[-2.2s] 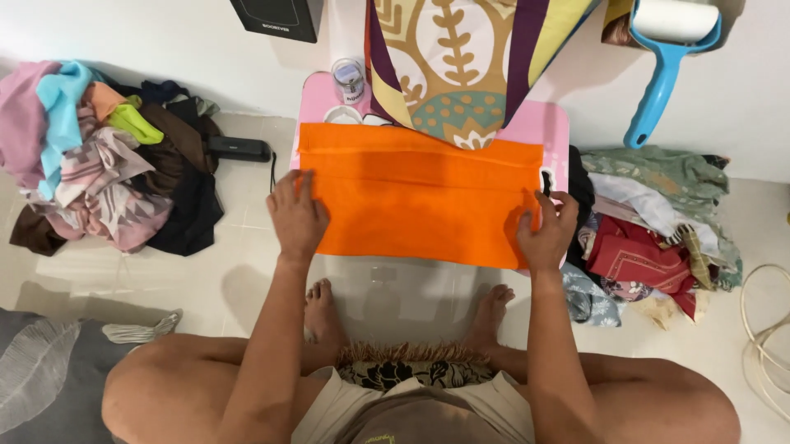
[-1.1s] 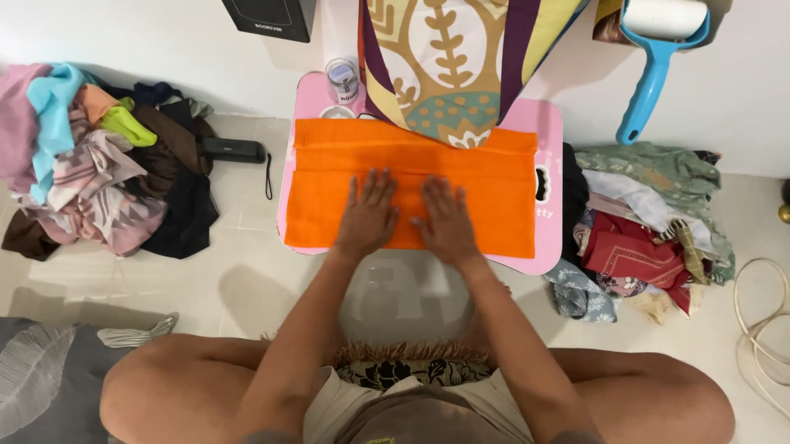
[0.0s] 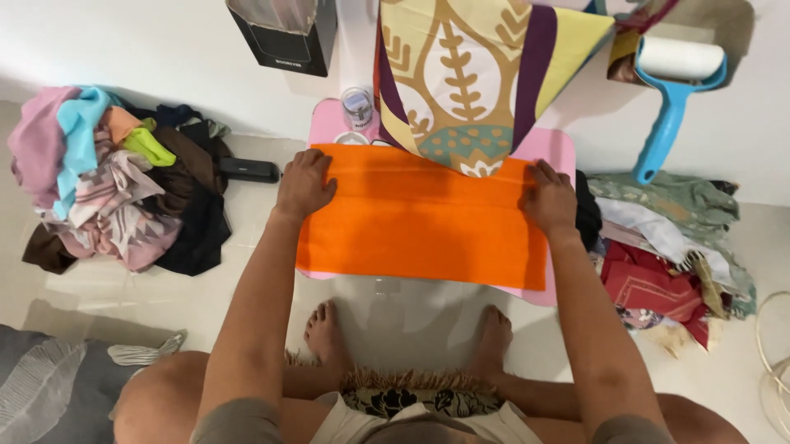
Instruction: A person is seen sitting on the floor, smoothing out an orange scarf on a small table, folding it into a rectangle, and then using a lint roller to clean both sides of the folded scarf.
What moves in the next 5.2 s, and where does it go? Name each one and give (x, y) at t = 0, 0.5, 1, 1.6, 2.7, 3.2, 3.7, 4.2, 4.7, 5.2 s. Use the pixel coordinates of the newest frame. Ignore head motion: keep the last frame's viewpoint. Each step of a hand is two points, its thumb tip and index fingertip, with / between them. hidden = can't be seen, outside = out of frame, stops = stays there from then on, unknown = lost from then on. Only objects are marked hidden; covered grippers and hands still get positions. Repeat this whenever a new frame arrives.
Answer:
orange scarf: (426, 216) (423, 215) (423, 219) (420, 220) (430, 234) (436, 250) (433, 234) stops
left hand: (336, 183)/(329, 159) (324, 158)/(328, 157) (324, 169)/(327, 160) (319, 179)/(321, 174) (310, 247)/(312, 242) (302, 217)/(308, 210) (317, 251)/(320, 247) (313, 259)/(315, 253) (312, 259)/(311, 251) (307, 259)/(305, 252)
right hand: (526, 192)/(528, 170) (536, 177)/(528, 167) (532, 192)/(530, 176) (528, 201)/(523, 189) (544, 269)/(542, 263) (580, 240)/(582, 238) (545, 269)/(543, 263) (543, 279)/(542, 275) (550, 277)/(547, 274) (558, 279)/(555, 266)

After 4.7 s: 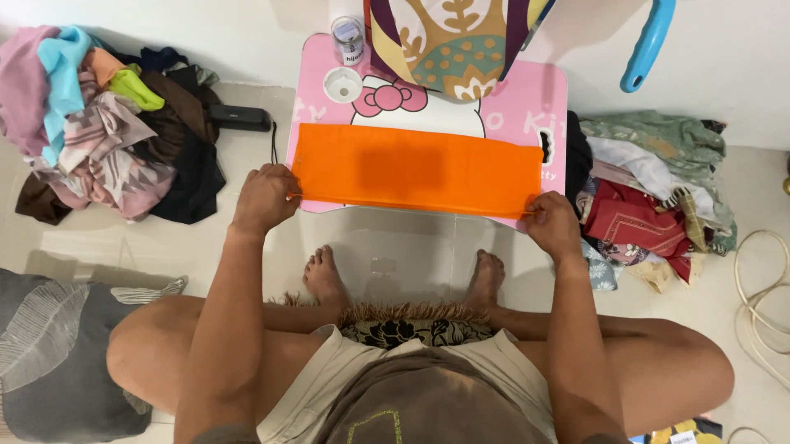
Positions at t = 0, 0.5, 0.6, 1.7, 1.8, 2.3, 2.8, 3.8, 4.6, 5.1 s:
left hand: (299, 201)/(297, 193) (294, 199)/(291, 193) (294, 199)/(290, 193) (370, 164)/(351, 139) (370, 162)/(351, 137) (339, 148)/(321, 124) (391, 202)/(376, 170) (405, 176)/(394, 146) (405, 203)/(402, 197) (411, 196)/(407, 177)
right hand: (533, 214)/(531, 212) (540, 214)/(538, 201) (534, 207)/(534, 194) (470, 179)/(498, 155) (474, 175)/(506, 152) (473, 162)/(509, 143) (450, 170)/(483, 146) (441, 178)/(468, 150) (438, 208)/(439, 200) (431, 197)/(433, 187)

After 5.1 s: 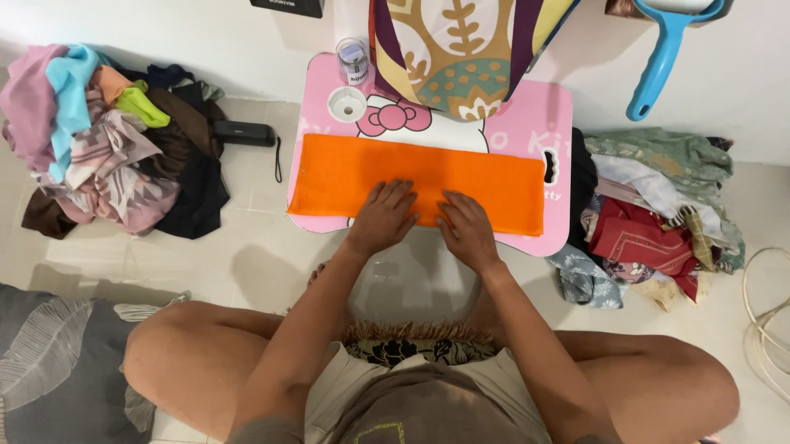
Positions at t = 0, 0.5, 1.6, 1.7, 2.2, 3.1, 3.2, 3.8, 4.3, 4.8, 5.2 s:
blue-handled lint roller: (671, 28) (671, 28) (671, 28) (667, 36) (619, 118) (349, 142) (383, 138) (419, 159) (445, 160) (475, 175) (325, 172)
left hand: (416, 215)/(413, 196) (407, 187)/(395, 157) (327, 114)/(299, 90) (325, 111)/(297, 89) (280, 101)/(249, 85) (301, 121)/(275, 94) (317, 139)/(297, 114) (325, 175)/(316, 165) (313, 184)/(309, 163) (313, 180)/(303, 160) (306, 168)/(301, 153)
right hand: (437, 217)/(439, 206) (448, 194)/(461, 166) (638, 81)/(700, 55) (646, 76)/(684, 50) (639, 142)/(650, 117) (365, 152)/(362, 135) (396, 151)/(395, 135) (434, 169)/(433, 154) (459, 170)/(458, 155) (490, 186)/(490, 171) (340, 179)/(335, 165)

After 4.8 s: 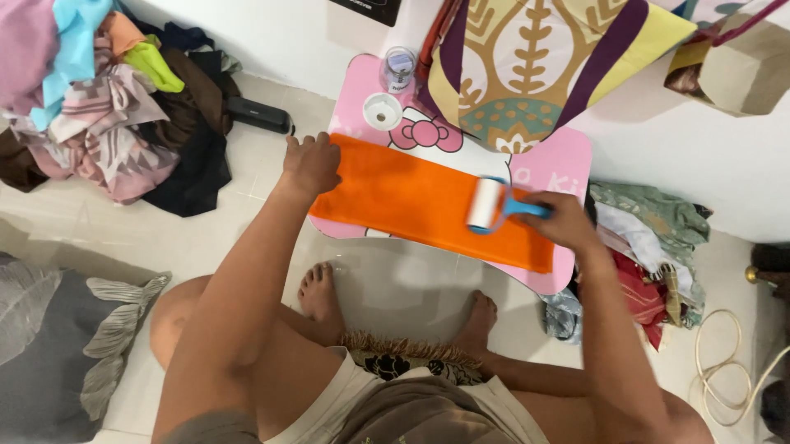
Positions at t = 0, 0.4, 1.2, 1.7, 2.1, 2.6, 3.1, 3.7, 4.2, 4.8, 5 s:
blue-handled lint roller: (505, 206) (359, 175) (517, 223) (354, 175) (441, 194) (577, 242) (545, 210) (449, 188) (354, 149) (367, 174) (356, 167)
left hand: (335, 178)/(327, 155) (331, 164)/(326, 147) (336, 158)/(324, 136) (332, 147)/(317, 113) (346, 186)/(347, 176) (342, 188)/(337, 188) (344, 186)/(341, 169) (343, 158)/(332, 129) (340, 146)/(326, 119) (349, 148)/(333, 125) (345, 150)/(339, 140)
right hand: (520, 221)/(521, 206) (376, 187)/(372, 170) (533, 237)/(535, 221) (369, 189)/(368, 172) (456, 208)/(459, 194) (598, 258)/(598, 245) (559, 219)/(565, 212) (464, 198)/(469, 189) (367, 160)/(373, 150) (381, 183)/(388, 176) (366, 175)/(372, 167)

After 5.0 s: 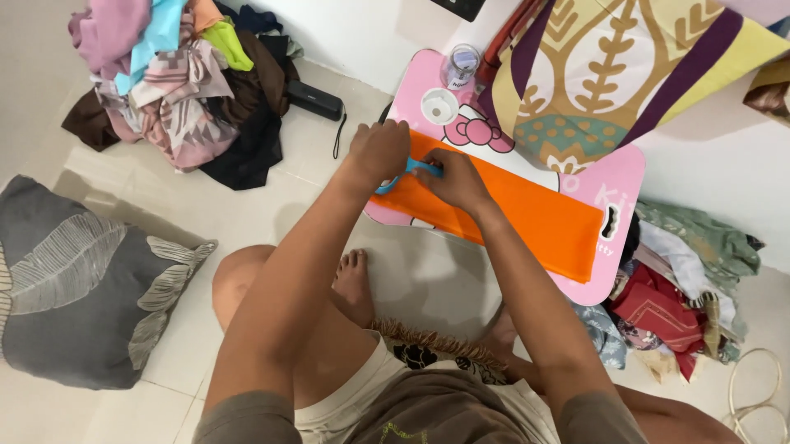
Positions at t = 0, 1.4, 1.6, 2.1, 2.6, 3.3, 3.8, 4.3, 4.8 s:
blue-handled lint roller: (409, 166) (557, 212) (606, 238) (522, 204) (412, 151) (426, 172) (446, 182) (591, 244) (551, 213)
left hand: (400, 148)/(394, 138) (382, 166)/(388, 152) (379, 165)/(387, 149) (405, 141)/(407, 107) (399, 127)/(398, 84) (394, 139)/(392, 124) (387, 175)/(388, 176) (378, 176)/(380, 172) (384, 171)/(388, 160)
right hand: (418, 175)/(424, 168) (578, 223)/(580, 214) (628, 252)/(631, 242) (540, 215)/(542, 206) (426, 157)/(430, 152) (440, 185)/(445, 177) (460, 191)/(464, 184) (613, 256)/(615, 248) (568, 221)/(572, 215)

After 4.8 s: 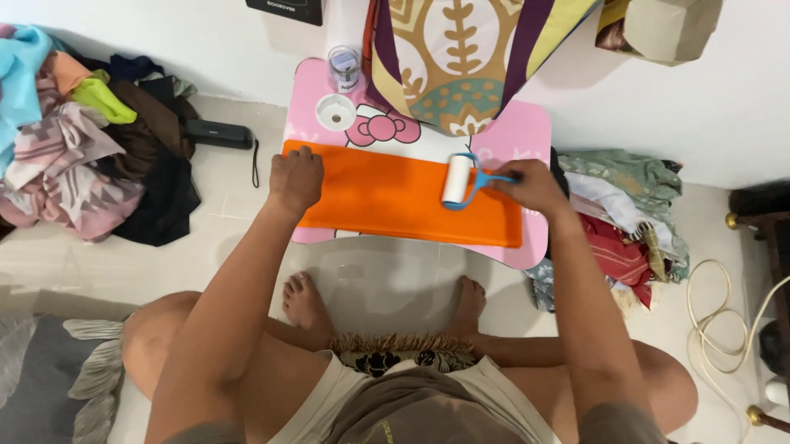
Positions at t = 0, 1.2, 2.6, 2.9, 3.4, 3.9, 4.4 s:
blue-handled lint roller: (475, 180) (310, 155) (508, 203) (543, 207) (542, 202) (506, 205) (555, 221)
left hand: (307, 181)/(309, 169) (299, 150)/(278, 136) (312, 198)/(314, 196) (310, 197)/(311, 197) (312, 196)/(309, 197) (316, 195)/(310, 196) (324, 196)/(311, 193)
right hand: (491, 185)/(495, 178) (322, 160)/(328, 150) (524, 210)/(530, 205) (560, 215)/(566, 208) (558, 211)/(563, 206) (524, 214)/(526, 204) (572, 232)/(576, 224)

